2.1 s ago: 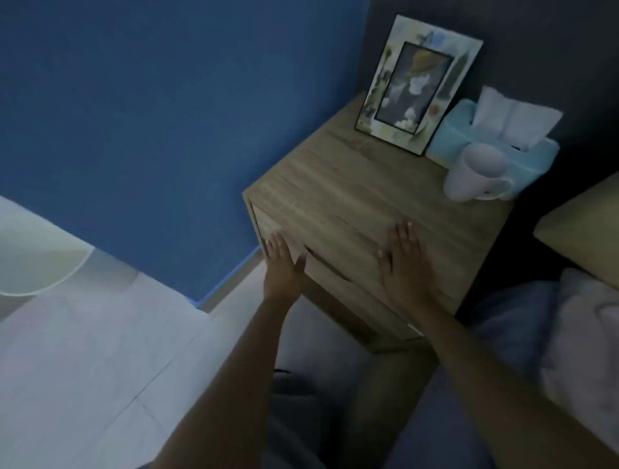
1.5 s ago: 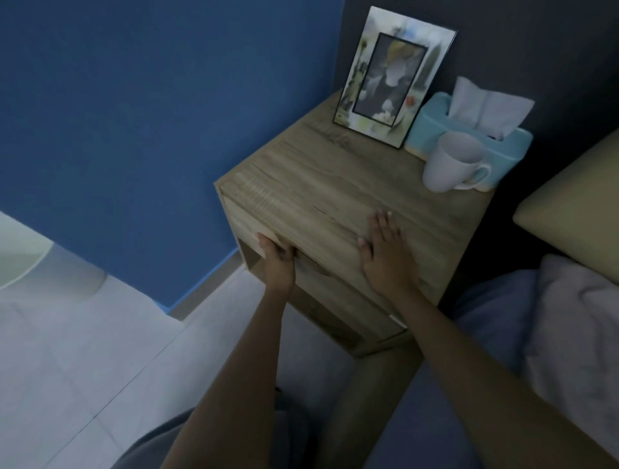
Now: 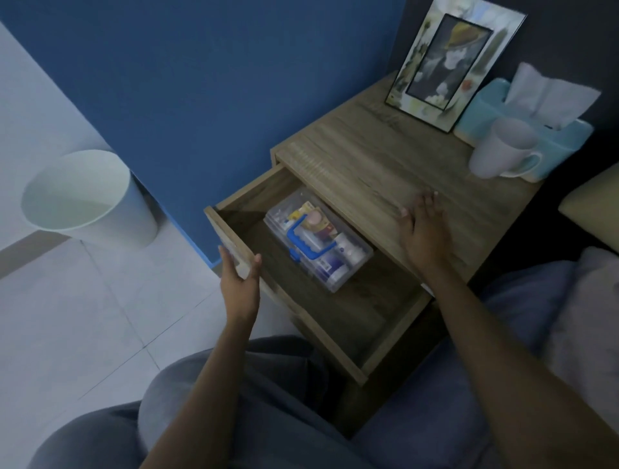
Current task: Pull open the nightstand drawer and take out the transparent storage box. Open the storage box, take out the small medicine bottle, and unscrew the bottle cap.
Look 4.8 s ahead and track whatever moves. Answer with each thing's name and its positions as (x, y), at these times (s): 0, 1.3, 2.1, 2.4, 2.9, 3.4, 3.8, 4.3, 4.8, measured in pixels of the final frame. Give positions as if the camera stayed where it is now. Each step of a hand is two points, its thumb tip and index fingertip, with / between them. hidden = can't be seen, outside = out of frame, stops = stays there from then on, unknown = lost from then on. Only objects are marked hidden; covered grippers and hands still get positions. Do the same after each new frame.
wooden nightstand drawer: (308, 280) (317, 254) stops
transparent storage box with blue handle: (317, 240) (302, 231) (379, 143) (388, 137) (383, 137) (385, 133) (385, 135) (391, 127) (386, 130)
left hand: (257, 255)/(224, 243) (275, 183)/(263, 208) (333, 105)/(318, 134) (345, 102)/(333, 135) (357, 90)/(344, 83) (388, 129)/(397, 159) (379, 162)/(381, 175) (334, 124)/(329, 124) (333, 124)/(325, 124)
right hand: (408, 208)/(424, 193) (344, 246)/(348, 245) (432, 112)/(416, 127) (429, 112)/(423, 122) (429, 113)/(422, 123) (430, 111)/(422, 121) (437, 109)/(424, 119) (478, 105)/(451, 105) (461, 61)/(445, 69)

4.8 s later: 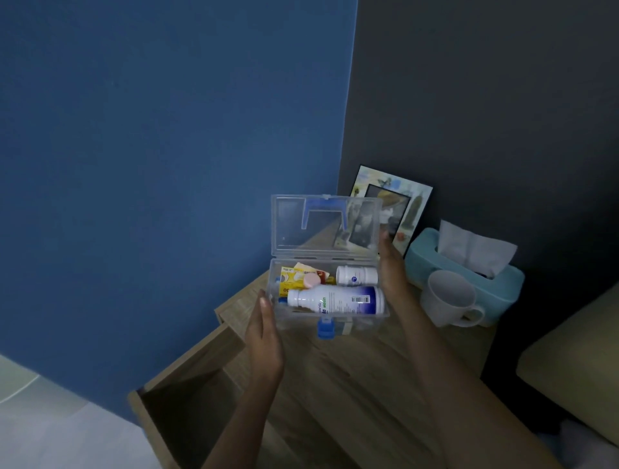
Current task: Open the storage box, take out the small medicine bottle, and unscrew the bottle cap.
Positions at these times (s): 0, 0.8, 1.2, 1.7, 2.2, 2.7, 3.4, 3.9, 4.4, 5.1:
small clear medicine bottle: (311, 284) hidden hidden (354, 329) (366, 380) (371, 386) (373, 383) hidden hidden hidden
pink bottle cap: (311, 280) hidden hidden (348, 330) (360, 378) (366, 382) (367, 378) hidden hidden hidden
left hand: (265, 300)/(264, 289) (331, 275)/(308, 279) (319, 272)/(311, 272) (342, 327)/(349, 316) (359, 377)/(366, 361) (363, 373)/(370, 380) (368, 377)/(368, 388) (360, 370)/(367, 392) (358, 365)/(367, 400) (360, 365)/(367, 380)
right hand: (382, 230)/(374, 231) (385, 274)/(366, 278) (384, 273)/(364, 277) (359, 330)/(352, 310) (368, 381)/(366, 357) (371, 388)/(377, 363) (376, 386)/(375, 363) (371, 389)/(371, 364) (369, 391)/(364, 364) (369, 377)/(357, 372)

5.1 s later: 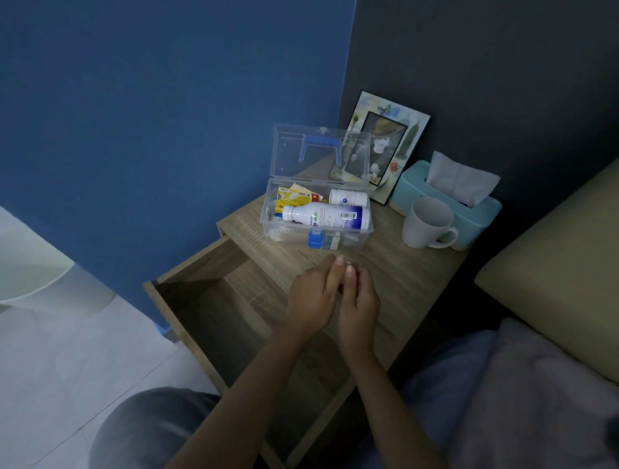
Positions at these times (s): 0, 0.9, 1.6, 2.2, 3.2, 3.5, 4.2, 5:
small clear medicine bottle: hidden hidden (353, 271) (354, 273) (354, 273) (356, 269) (360, 265) (370, 296)
pink bottle cap: hidden hidden (349, 271) (349, 271) (348, 273) (347, 270) (339, 258) (350, 291)
left hand: (340, 257)/(345, 273) (341, 260)/(347, 286) (344, 257)/(360, 279) (342, 256)/(353, 266) (347, 261)/(353, 266) (345, 257)/(352, 262) (337, 258)/(340, 253) (350, 300)/(352, 278)
right hand: (347, 270)/(338, 267) (357, 265)/(339, 284) (360, 255)/(347, 270) (359, 264)/(349, 270) (356, 266)/(350, 264) (356, 265)/(351, 255) (361, 266)/(356, 251) (362, 303)/(365, 287)

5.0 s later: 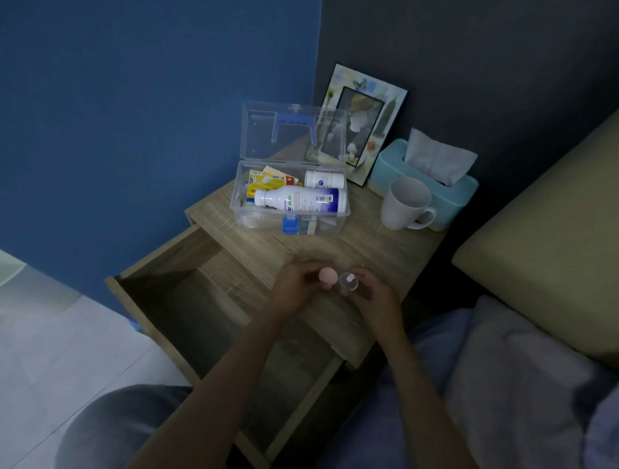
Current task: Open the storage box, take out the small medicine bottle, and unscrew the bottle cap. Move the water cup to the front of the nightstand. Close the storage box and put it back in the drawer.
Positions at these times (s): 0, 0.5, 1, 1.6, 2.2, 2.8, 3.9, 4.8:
white mug: (405, 203) (405, 203) (405, 203) (406, 203) (395, 228) (386, 246) stops
left hand: (328, 286)/(330, 263) (325, 297)/(329, 268) (334, 299)/(318, 254) (335, 300)/(318, 255) (337, 301)/(318, 256) (337, 302)/(318, 255) (245, 168)/(244, 177) (251, 181)/(244, 177)
right hand: (341, 288)/(344, 272) (344, 295)/(346, 272) (402, 224)/(416, 210) (436, 207)/(422, 214) (426, 234)/(412, 240) (416, 252)/(403, 260) (342, 124)/(345, 140) (336, 184)/(338, 178)

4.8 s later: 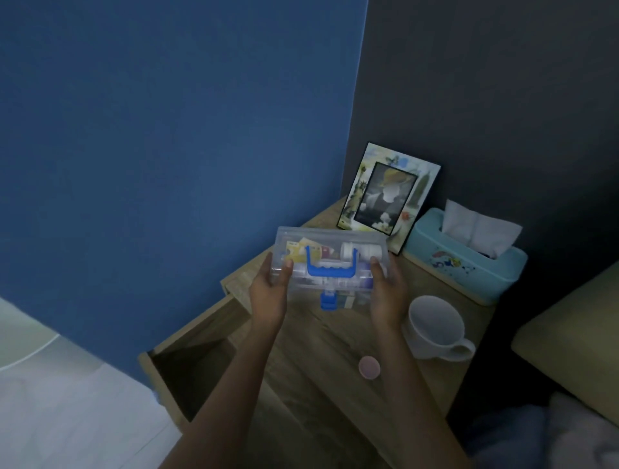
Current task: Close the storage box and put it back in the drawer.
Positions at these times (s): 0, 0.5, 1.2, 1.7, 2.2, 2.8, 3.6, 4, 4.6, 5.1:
transparent storage box with blue handle: (330, 266) (329, 266) (329, 266) (329, 264) (333, 265) (327, 268) (231, 379) (234, 392) (257, 385) (241, 398)
left hand: (290, 258)/(282, 252) (303, 287)/(293, 291) (326, 276)/(330, 292) (328, 279)/(327, 302) (305, 243)/(308, 264) (288, 238)/(284, 247) (203, 313)/(210, 310) (217, 334)/(220, 339) (241, 339)/(236, 351) (194, 353)/(178, 334)
right hand: (374, 259)/(376, 252) (375, 261)/(375, 256) (375, 262)/(377, 254) (376, 262)/(379, 254) (376, 253)/(381, 250) (373, 248)/(361, 264) (300, 388)/(295, 383) (286, 419)/(289, 411) (299, 408)/(301, 403) (277, 389)/(301, 356)

